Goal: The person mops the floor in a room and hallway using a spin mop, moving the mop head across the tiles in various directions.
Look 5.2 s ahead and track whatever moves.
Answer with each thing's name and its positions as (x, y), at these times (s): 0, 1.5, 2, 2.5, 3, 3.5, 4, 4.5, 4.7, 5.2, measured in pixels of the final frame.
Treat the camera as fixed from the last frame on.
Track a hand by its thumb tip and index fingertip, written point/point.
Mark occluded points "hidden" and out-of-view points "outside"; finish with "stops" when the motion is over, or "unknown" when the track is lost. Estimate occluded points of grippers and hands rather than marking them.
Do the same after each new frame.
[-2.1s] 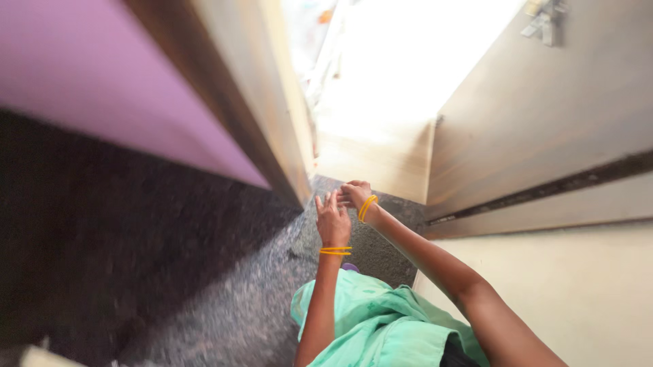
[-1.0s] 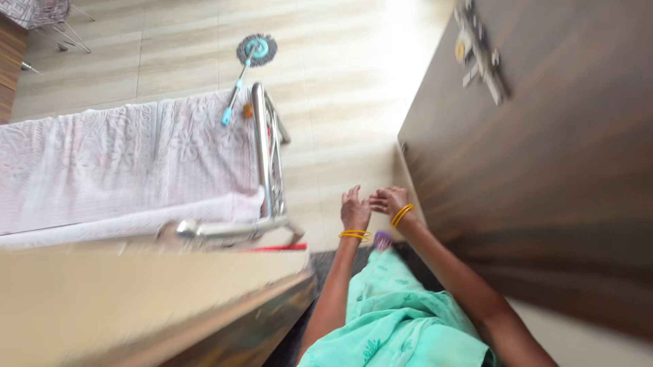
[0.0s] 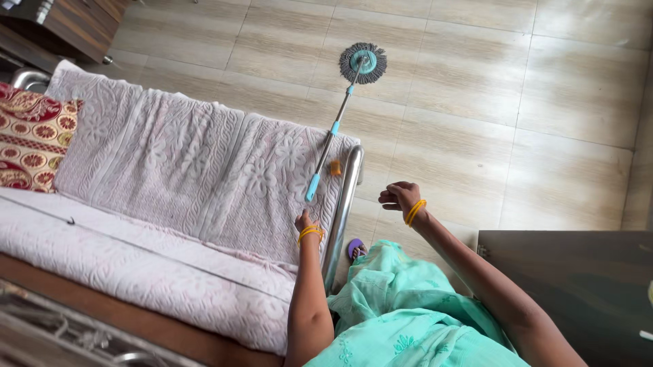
spin mop with turquoise and grey head: (362, 64) (375, 42) (397, 105) (392, 58) outside outside (515, 13) (426, 56) (427, 40) outside
left hand: (305, 204)/(301, 211) (396, 109)/(407, 123) (423, 138)/(437, 153) (400, 118)/(406, 121) (427, 41)/(438, 45) (502, 13)/(513, 21) (481, 57)/(488, 65) (413, 140)/(417, 142) (398, 116)/(407, 120) (475, 7)/(482, 17)
right hand: (390, 186)/(387, 188) (377, 121)/(373, 108) (391, 158)/(390, 153) (381, 137)/(378, 134) (417, 73)/(420, 68) (489, 57)/(494, 49) (450, 94)/(448, 88) (390, 145)/(385, 142) (389, 131)/(388, 127) (458, 44)/(462, 40)

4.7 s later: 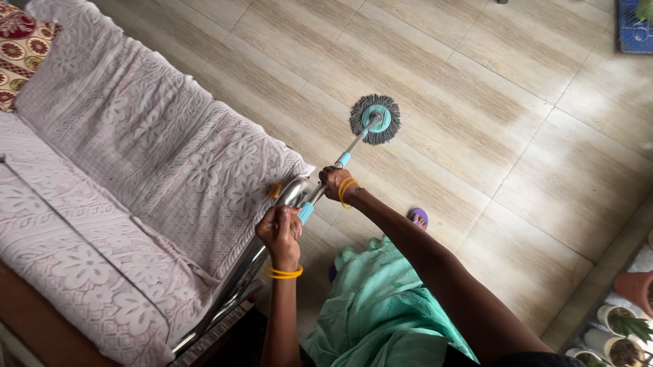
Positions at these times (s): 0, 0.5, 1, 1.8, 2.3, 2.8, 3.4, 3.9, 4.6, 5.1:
spin mop with turquoise and grey head: (374, 119) (516, 38) (649, 45) (512, 96) (543, 71) outside outside (584, 318) (603, 327) (604, 174)
left hand: (286, 207)/(295, 213) (434, 104)/(437, 118) (560, 100)/(558, 112) (414, 121)/(416, 132) (432, 100)/(436, 113) (553, 82)/(553, 97) (565, 139)/(557, 154) (539, 210)/(524, 221) (619, 207)/(596, 217) (520, 125)/(510, 140)
right hand: (324, 185)/(324, 181) (434, 117)/(439, 114) (544, 114)/(548, 109) (409, 138)/(413, 136) (438, 121)/(441, 118) (537, 114)/(543, 113) (537, 177)/(543, 181) (497, 242)/(500, 247) (520, 253)/(520, 253) (482, 164)/(485, 164)

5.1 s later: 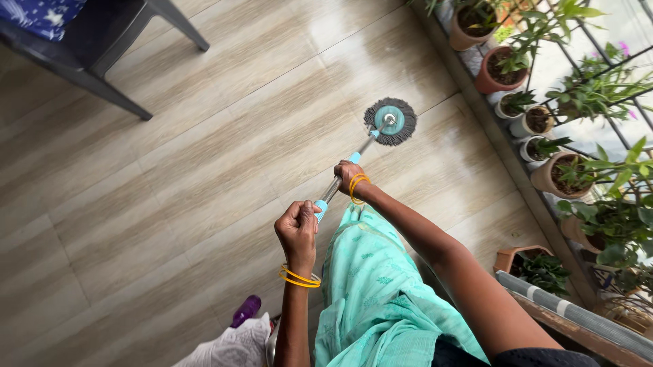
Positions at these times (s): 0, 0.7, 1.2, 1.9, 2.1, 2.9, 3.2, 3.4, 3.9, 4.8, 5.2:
spin mop with turquoise and grey head: (389, 121) (313, 113) (411, 68) (503, 154) (493, 124) (352, 100) (365, 126) (416, 150) (543, 205) (567, 206) (523, 217)
left hand: (310, 203)/(319, 216) (278, 214)/(289, 221) (359, 133)/(365, 146) (409, 147)/(409, 162) (401, 144)/(404, 158) (262, 209)/(275, 216) (264, 227)/(274, 236) (312, 220)/(318, 234) (439, 203)/(438, 216) (520, 150)/(510, 163) (503, 104)/(489, 116)
right hand: (338, 179)/(339, 176) (308, 179)/(307, 175) (370, 130)/(377, 127) (418, 164)/(424, 167) (411, 155)/(414, 155) (307, 180)/(306, 176) (315, 194)/(315, 189) (352, 197)/(352, 194) (445, 209)/(449, 210) (477, 183)/(482, 190) (458, 177)/(459, 178)

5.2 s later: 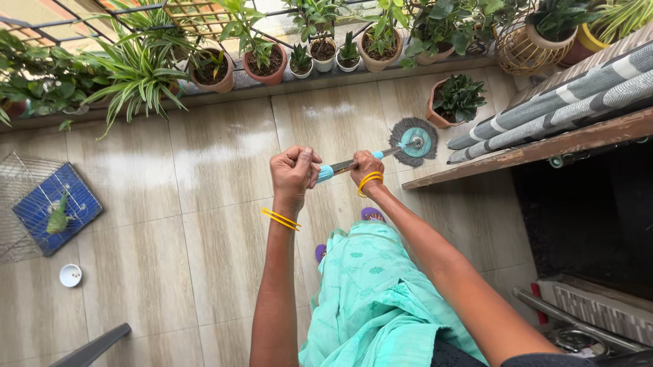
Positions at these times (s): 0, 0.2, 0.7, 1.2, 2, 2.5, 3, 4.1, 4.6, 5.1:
spin mop with turquoise and grey head: (413, 143) (431, 144) (490, 85) (525, 13) (509, 11) (521, 22) (526, 51) (384, 135) (417, 78) (424, 94)
left hand: (309, 148)/(316, 162) (336, 148)/(341, 162) (449, 78)/(449, 90) (505, 68)/(495, 75) (432, 63)/(430, 76) (448, 51)/(446, 64) (438, 23)/(435, 39) (267, 214)/(276, 222) (349, 153)/(357, 163) (367, 171)/(377, 178)
right hand: (355, 162)/(355, 161) (375, 163)/(376, 162) (436, 106)/(445, 107) (468, 75)/(475, 71) (425, 84)/(431, 83) (448, 82)/(448, 76) (438, 82)/(443, 84) (315, 187)/(318, 182) (377, 141)/(375, 137) (374, 159)/(384, 155)

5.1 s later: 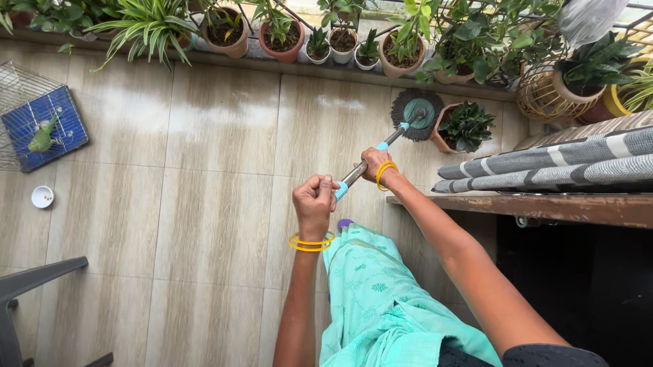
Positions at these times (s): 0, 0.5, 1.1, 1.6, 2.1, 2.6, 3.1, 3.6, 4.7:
spin mop with turquoise and grey head: (417, 114) (394, 228) (323, 237) (373, 198) (320, 265) outside outside (282, 347) (351, 241)
left hand: (328, 177)/(336, 188) (273, 314)/(284, 326) outside (318, 312)/(335, 313) outside outside outside outside (377, 363)/(392, 352)
right hand: (356, 166)/(367, 165) (323, 246)/(332, 247) (285, 266)/(290, 262) (348, 237)/(354, 232) (339, 298)/(338, 297) outside outside (344, 330)/(341, 333) (353, 261)/(352, 260)

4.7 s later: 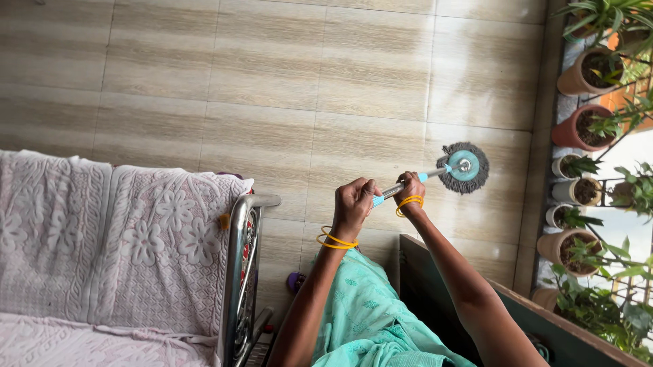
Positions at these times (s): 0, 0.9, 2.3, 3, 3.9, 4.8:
spin mop with turquoise and grey head: (462, 167) (235, 161) (285, 257) (388, 210) (378, 261) outside
left hand: (376, 182)/(378, 198) (272, 291)/(281, 284) outside (325, 317)/(335, 325) outside outside
right hand: (398, 182)/(400, 180) (281, 216)/(276, 213) (291, 289)/(288, 288) (359, 250)/(357, 249) (345, 294)/(342, 292) outside

